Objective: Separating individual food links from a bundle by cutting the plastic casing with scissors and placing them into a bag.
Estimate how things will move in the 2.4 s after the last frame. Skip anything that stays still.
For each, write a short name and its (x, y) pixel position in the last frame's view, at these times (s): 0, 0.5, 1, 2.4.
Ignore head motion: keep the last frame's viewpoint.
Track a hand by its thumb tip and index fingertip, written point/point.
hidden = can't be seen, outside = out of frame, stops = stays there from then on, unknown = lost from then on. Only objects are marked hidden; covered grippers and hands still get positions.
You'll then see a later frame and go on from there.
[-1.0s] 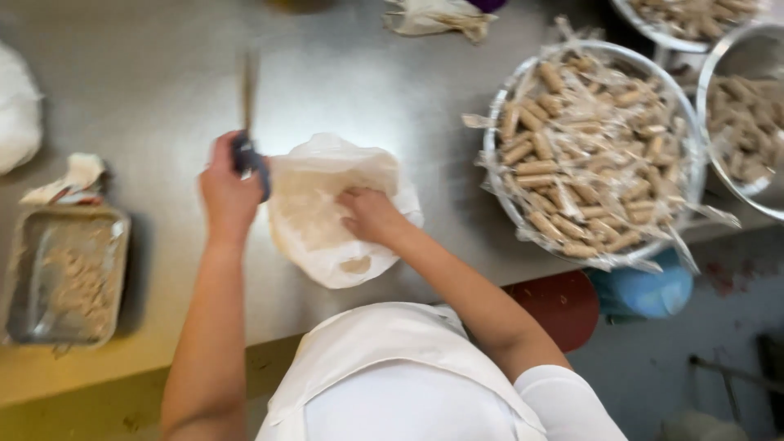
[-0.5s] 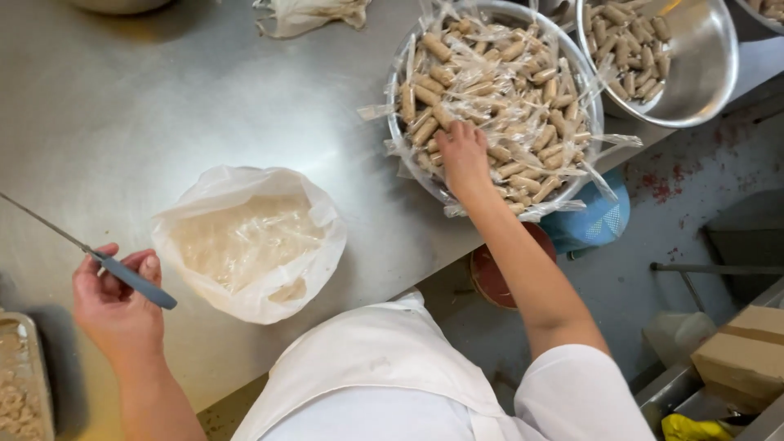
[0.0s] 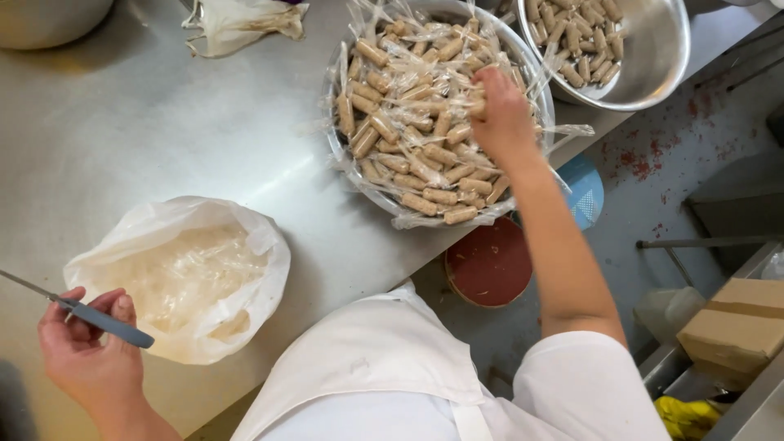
gray-handled scissors: (64, 303) (167, 251) (189, 231) (213, 252)
bunch of plastic-cased food links: (480, 103) (526, 92) (553, 53) (550, 21)
left hand: (122, 300)/(79, 294) (206, 260)/(169, 246) (220, 243)/(187, 228) (245, 267)/(212, 250)
right hand: (481, 118)/(473, 85) (526, 117)/(523, 80) (542, 68)/(553, 50) (562, 7)/outside

